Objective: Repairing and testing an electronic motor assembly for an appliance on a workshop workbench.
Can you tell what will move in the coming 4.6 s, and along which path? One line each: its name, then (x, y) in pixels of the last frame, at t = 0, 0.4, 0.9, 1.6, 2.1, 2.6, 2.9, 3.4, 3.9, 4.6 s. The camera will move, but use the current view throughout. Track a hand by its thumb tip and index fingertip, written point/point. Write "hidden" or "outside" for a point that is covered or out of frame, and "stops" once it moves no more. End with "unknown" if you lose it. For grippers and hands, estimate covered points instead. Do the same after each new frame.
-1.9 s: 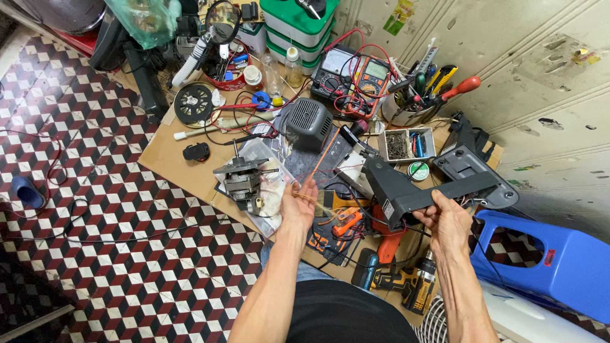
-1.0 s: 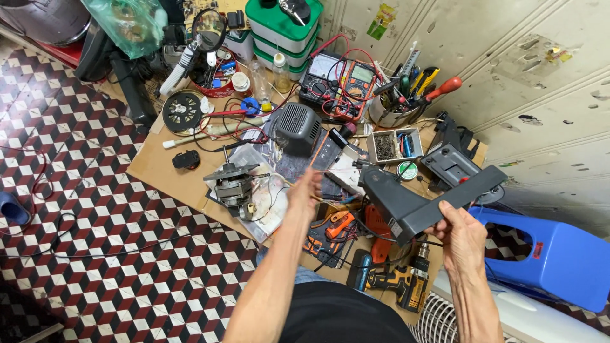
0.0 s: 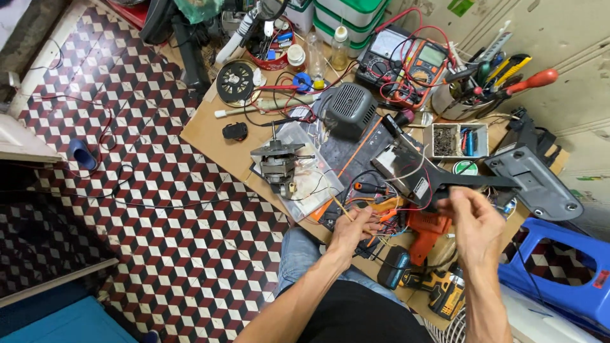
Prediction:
black fan stand housing with open underside: (434, 179) (439, 191) stops
bare metal fan motor with shaft: (278, 163) (278, 163) (275, 160) (255, 152) (252, 147) (240, 143) (240, 143) (240, 143) (240, 143) (244, 144)
motor wire bundle in yellowish sleeve: (345, 212) (359, 215) (341, 200) (319, 182) (301, 175) (293, 186) (285, 185) stops
left hand: (368, 209)/(374, 215) (365, 198)/(375, 201) (336, 183)/(347, 192) (318, 175)/(328, 172) (298, 153)/(311, 157) (290, 148)/(299, 151) (285, 151)/(294, 149) (286, 154)/(290, 153) (279, 145)/(293, 149) (275, 160)/(276, 176)
right hand: (459, 194)/(454, 190) (388, 238)/(373, 250) (353, 208)/(358, 199) (316, 188)/(315, 190) (306, 184)/(310, 177) (315, 183)/(312, 174) (303, 181)/(304, 174) (298, 179)/(299, 174) (298, 181)/(305, 173) (302, 180)/(304, 178)

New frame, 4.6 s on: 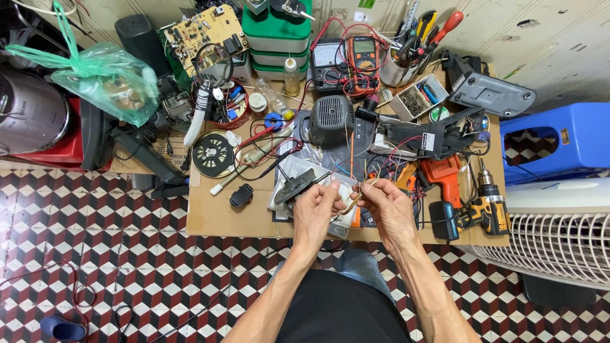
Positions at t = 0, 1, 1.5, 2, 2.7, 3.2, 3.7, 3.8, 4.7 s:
bare metal fan motor with shaft: (295, 190) (301, 187) (310, 184) (314, 180) (321, 180) (322, 180) (335, 184) (332, 185) (321, 186)
motor wire bundle in yellowish sleeve: (352, 203) (352, 206) (350, 199) (340, 172) (354, 179) (361, 168) (322, 187) (320, 191) (323, 205)
thin black cable: hidden hidden hidden (436, 218) (428, 194) (475, 204) (445, 152) (433, 148) (395, 176)
left hand: (335, 185)/(338, 199) (346, 180)/(351, 183) (351, 183)/(356, 184) (339, 163)/(343, 159) (356, 175)/(356, 172) (363, 163)/(362, 161) (318, 185)/(315, 179) (315, 192)/(312, 185) (313, 195)/(312, 189)
right hand: (366, 186)/(364, 185) (365, 188)/(363, 191) (366, 186)/(362, 189) (443, 211)/(440, 201) (443, 190)/(436, 183) (501, 189)/(488, 189) (470, 150)/(453, 148) (455, 148)/(436, 150) (412, 172)/(401, 172)

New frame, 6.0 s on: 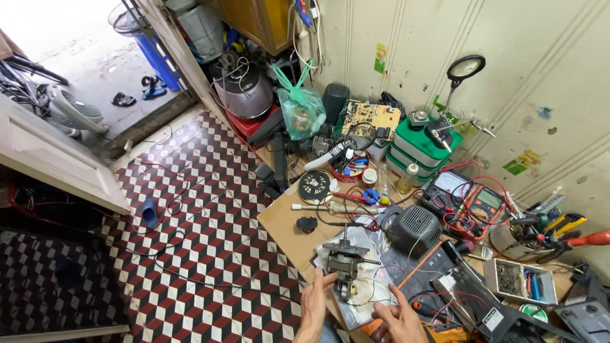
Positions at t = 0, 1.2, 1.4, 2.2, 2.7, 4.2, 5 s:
black fan stand housing with open underside: (510, 322) (519, 312) (525, 315) outside (443, 286) (609, 307) outside
dark grey fan stand with closed base and metal link arm: (589, 316) (589, 316) (589, 316) (590, 320) outside outside outside
left hand: (316, 270)/(333, 276) (525, 314)/(487, 311) (540, 308)/(488, 303) outside/(465, 313) (418, 302)/(406, 269) outside/(563, 273) outside
right hand: (380, 302)/(394, 291) outside outside (589, 277)/outside outside outside outside

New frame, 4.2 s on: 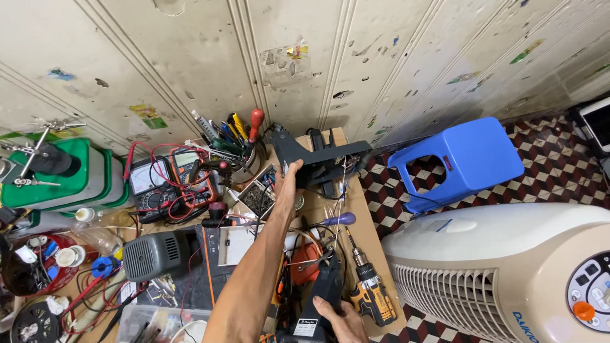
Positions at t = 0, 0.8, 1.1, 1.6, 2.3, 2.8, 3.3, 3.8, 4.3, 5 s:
black fan stand housing with open underside: (315, 160) (335, 160) stops
dark grey fan stand with closed base and metal link arm: (319, 305) (325, 304) (338, 297) (323, 291) outside outside outside outside outside outside
left hand: (300, 164)/(282, 164) (339, 216)/(338, 223) (278, 155)/(282, 163) (311, 307)/(296, 276) outside outside outside outside outside outside
right hand: (321, 298)/(329, 305) (329, 279)/(352, 284) (342, 287)/(345, 287) (301, 297)/(353, 265) outside/(238, 339) outside outside outside outside outside

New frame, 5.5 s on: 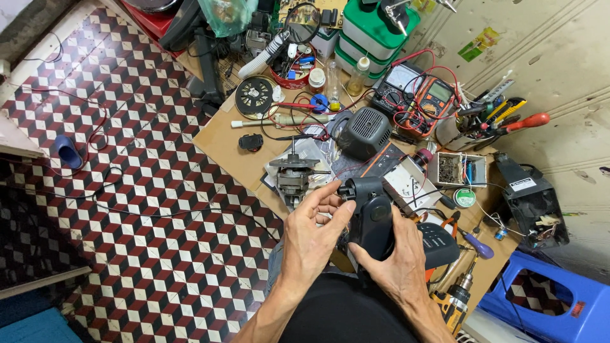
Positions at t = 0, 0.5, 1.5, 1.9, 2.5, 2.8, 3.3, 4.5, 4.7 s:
left hand: (351, 207)/(341, 182) (337, 207)/(329, 187) (341, 207)/(332, 188) (338, 205)/(332, 183) (334, 200)/(327, 190) (340, 206)/(332, 194) (341, 199)/(336, 172) (321, 192)/(321, 179) (342, 197)/(334, 176)
right hand: (352, 250)/(391, 204) (354, 248)/(387, 200) (358, 249)/(383, 202) (353, 252)/(376, 206) (351, 248)/(379, 202) (351, 245)/(379, 201) (364, 243)/(384, 201) (367, 239)/(394, 200) (364, 240)/(392, 201)

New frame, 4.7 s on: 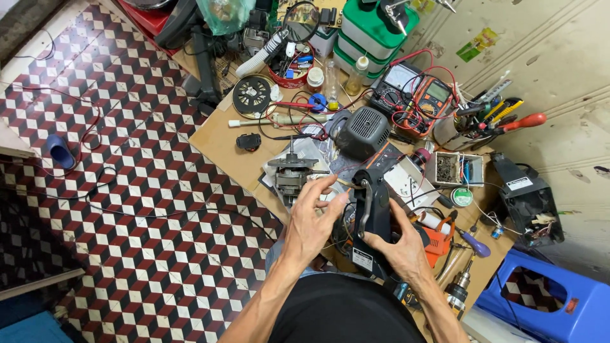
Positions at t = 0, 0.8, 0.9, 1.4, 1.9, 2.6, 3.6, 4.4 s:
dark grey fan stand with closed base and metal link arm: (374, 224) (414, 230) (405, 225) (357, 213) (368, 220) (417, 219) (326, 215) (325, 217)
motor wire bundle in yellowish sleeve: hidden (358, 176) (350, 180) (308, 216) (320, 222) (348, 193) (301, 208) (305, 201)
left hand: (344, 197)/(336, 175) (337, 208)/(333, 181) (344, 212)/(337, 184) (299, 200)/(304, 190) (324, 179)/(338, 184) (371, 202)/(382, 189) (304, 198)/(308, 203) (301, 201)/(307, 200)
right hand: (365, 239)/(392, 200) (400, 245)/(428, 221) (387, 234)/(414, 206) (344, 226)/(377, 195) (349, 236)/(384, 199) (399, 220)/(427, 205) (304, 219)/(345, 211) (305, 223)/(347, 211)

